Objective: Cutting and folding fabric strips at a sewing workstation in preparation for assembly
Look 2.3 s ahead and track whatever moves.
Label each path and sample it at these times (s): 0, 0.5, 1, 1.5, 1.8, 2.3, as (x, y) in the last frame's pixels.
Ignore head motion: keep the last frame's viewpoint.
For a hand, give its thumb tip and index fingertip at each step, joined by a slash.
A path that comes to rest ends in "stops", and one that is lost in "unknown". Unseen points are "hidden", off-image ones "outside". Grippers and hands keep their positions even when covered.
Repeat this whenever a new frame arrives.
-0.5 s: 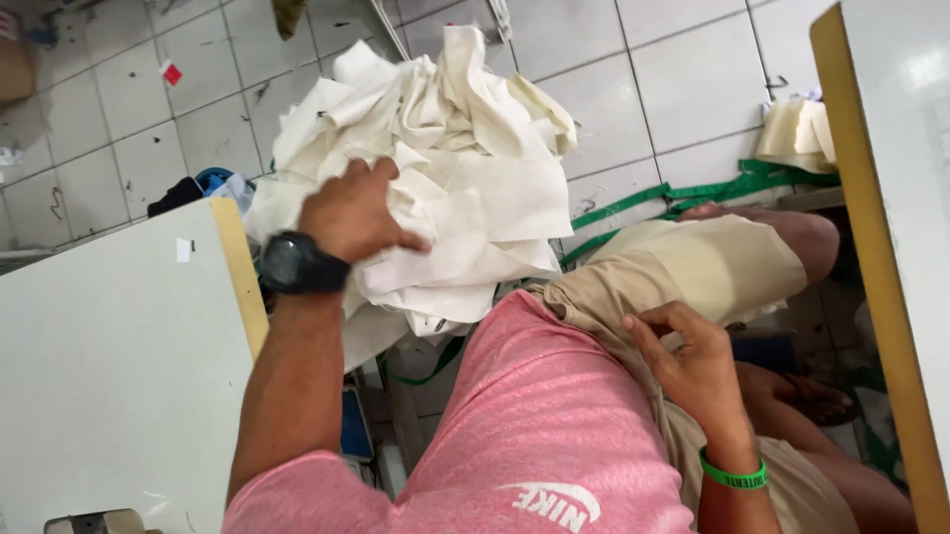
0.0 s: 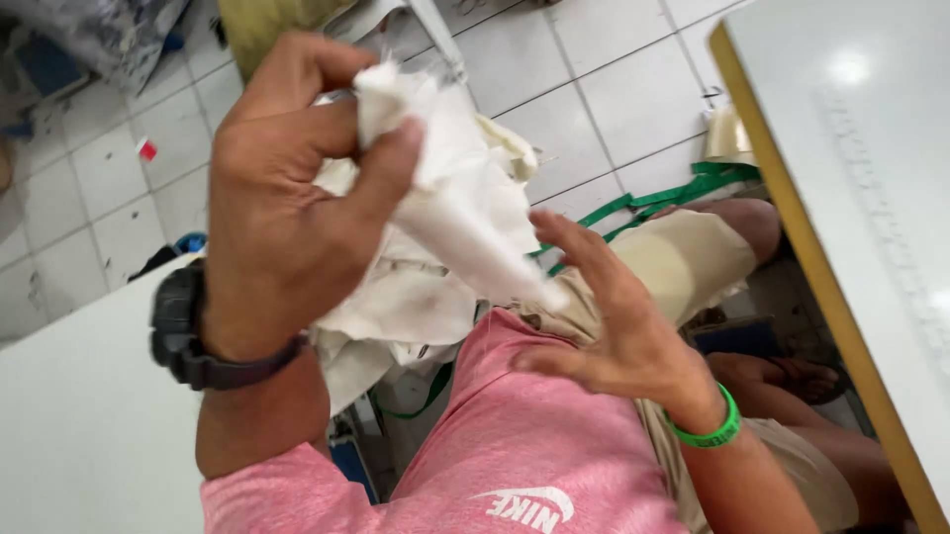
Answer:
white fabric strip: (445, 185) outside outside outside outside outside
left hand: (408, 120)/(398, 165) (850, 268)/outside outside outside outside outside
right hand: (518, 363)/(544, 219) outside outside outside outside outside

